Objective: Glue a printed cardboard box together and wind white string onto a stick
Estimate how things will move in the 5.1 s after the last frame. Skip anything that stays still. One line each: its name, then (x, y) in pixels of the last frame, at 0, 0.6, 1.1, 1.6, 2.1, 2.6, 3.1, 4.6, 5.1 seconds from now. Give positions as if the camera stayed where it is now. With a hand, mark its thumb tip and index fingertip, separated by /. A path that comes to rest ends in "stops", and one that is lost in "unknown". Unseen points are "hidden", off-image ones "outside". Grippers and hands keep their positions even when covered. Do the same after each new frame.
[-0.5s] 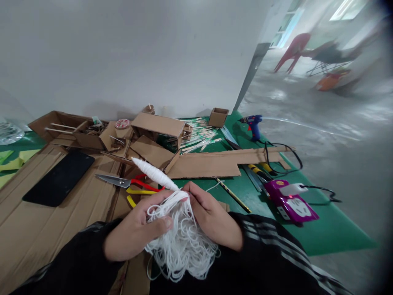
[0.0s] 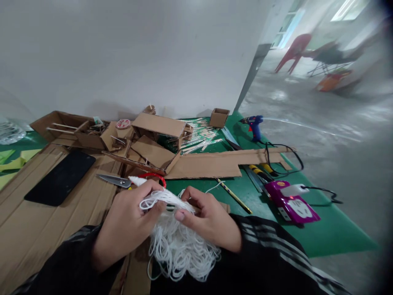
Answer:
wooden stick wound with white string: (150, 188) (155, 194) (172, 202) (155, 204) (78, 229) (128, 202) (142, 182) (146, 175) (144, 177)
tangled bundle of white string: (183, 240) (183, 232) (188, 233) (192, 235) (185, 224) (188, 227) stops
left hand: (164, 198)/(163, 198) (128, 194)/(133, 184) (146, 201)/(150, 174) (194, 208)/(197, 202) (143, 209)/(148, 204) (181, 201)/(181, 184) (186, 187)/(186, 186) (180, 184)/(180, 196) (182, 186)/(180, 184)
right hand: (176, 208)/(184, 210) (191, 196)/(196, 208) (209, 195)/(208, 212) (202, 191)/(199, 207) (204, 185)/(206, 173) (191, 195)/(185, 198) (191, 186)/(187, 192) (190, 189)/(189, 191) (192, 188)/(190, 194)

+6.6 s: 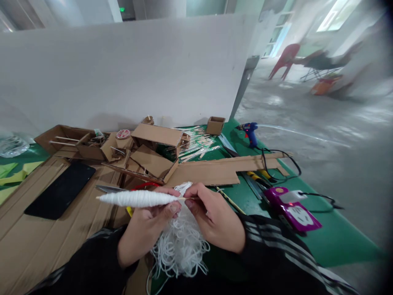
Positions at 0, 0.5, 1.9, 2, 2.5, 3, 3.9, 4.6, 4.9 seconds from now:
wooden stick wound with white string: (140, 198) (140, 198) (147, 195) (148, 195) (150, 194) (154, 193) (156, 193) (163, 192) (165, 193)
left hand: (178, 203)/(177, 196) (178, 204)/(177, 196) (174, 203)/(174, 192) (175, 202)/(174, 191) (175, 201)/(174, 190) (177, 203)/(174, 190) (176, 200)/(172, 188) stops
right hand: (187, 201)/(184, 200) (188, 200)/(187, 206) (191, 198)/(191, 202) (192, 196)/(193, 203) (188, 199)/(189, 200) (192, 198)/(192, 203) (191, 197)/(192, 199) (202, 193)/(200, 197) (205, 193)/(203, 198)

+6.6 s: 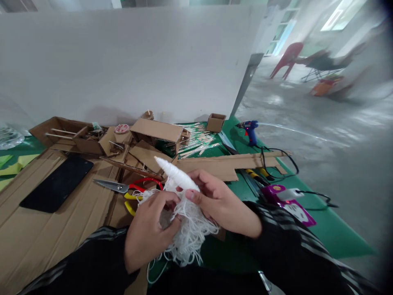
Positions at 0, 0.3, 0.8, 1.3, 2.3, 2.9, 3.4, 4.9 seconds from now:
wooden stick wound with white string: (181, 178) (192, 169) (201, 166) (216, 159) (204, 178) (195, 188) (192, 193) (206, 204)
left hand: (176, 213)/(178, 204) (174, 221)/(184, 211) (173, 221)/(183, 221) (176, 238)/(184, 239) (189, 201)/(184, 198) (187, 209)/(181, 197) (170, 204)/(173, 196) (179, 205)/(179, 203)
right hand: (185, 190)/(183, 185) (195, 186)/(195, 181) (204, 182)/(201, 177) (218, 170)/(217, 171) (199, 196)/(201, 183) (193, 216)/(189, 195) (196, 215)/(191, 203) (200, 217)/(204, 220)

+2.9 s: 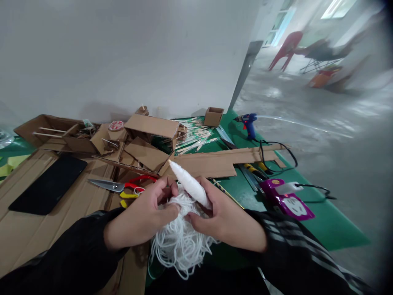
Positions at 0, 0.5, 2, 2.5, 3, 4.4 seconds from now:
wooden stick wound with white string: (192, 185) (188, 191) (203, 202) (213, 186) (200, 192) (203, 186)
tangled bundle of white string: (182, 234) (181, 232) (173, 228) (172, 236) (176, 238) (178, 236)
left hand: (183, 207)/(177, 195) (166, 202)/(170, 193) (175, 204)/(175, 201) (185, 206)/(184, 190) (183, 198)/(183, 196) (186, 203)/(190, 206)
right hand: (189, 215)/(185, 193) (193, 213)/(187, 201) (196, 216)/(201, 218) (194, 204)/(195, 211) (187, 219)/(190, 203) (190, 208)/(188, 202)

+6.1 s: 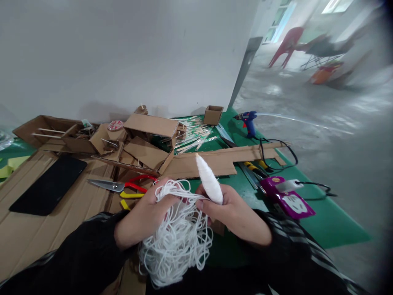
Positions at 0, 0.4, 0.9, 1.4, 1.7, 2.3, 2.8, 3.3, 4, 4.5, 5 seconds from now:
wooden stick wound with white string: (210, 180) (212, 180) (213, 180) (213, 181) (229, 181) (292, 192) (268, 183) (225, 193) (280, 183) (261, 177) (265, 178)
left hand: (183, 194)/(180, 196) (187, 210)/(185, 193) (179, 202)/(179, 198) (183, 190)/(183, 205) (179, 185)/(181, 198) (179, 184)/(176, 195) (171, 179)/(171, 195) (175, 181)/(175, 189) (182, 189)/(180, 192) (185, 214)/(182, 196) (174, 211)/(178, 192)
right hand: (193, 201)/(199, 203) (196, 199)/(201, 202) (196, 200)/(202, 201) (196, 199)/(199, 201) (210, 192)/(210, 196) (250, 213)/(257, 224) (235, 196)/(244, 205) (223, 196)/(230, 198) (235, 184)/(238, 192) (235, 181)/(236, 197) (238, 180)/(238, 195)

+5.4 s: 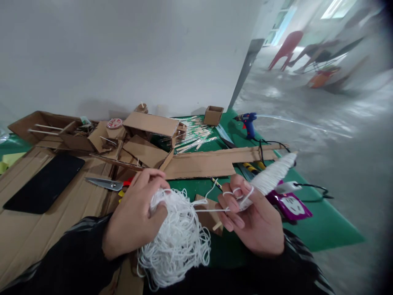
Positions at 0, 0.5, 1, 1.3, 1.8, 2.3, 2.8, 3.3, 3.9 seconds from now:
wooden stick wound with white string: (268, 179) (278, 180) (288, 179) (296, 182) (294, 195) (290, 190) (242, 176) (238, 174) (239, 165)
left hand: (161, 200)/(168, 192) (181, 216)/(179, 216) (151, 195)/(149, 208) (154, 214)/(171, 204) (169, 220)/(167, 221) (170, 228)/(176, 218) (212, 214)/(197, 192) (183, 178)/(182, 189) (137, 198)/(156, 172)
right hand: (241, 181)/(241, 196) (246, 181)/(245, 196) (252, 179)/(251, 195) (256, 186)/(255, 203) (255, 201)/(253, 221) (252, 195)/(251, 215) (205, 186)/(208, 196) (210, 187)/(207, 188) (215, 174)/(217, 182)

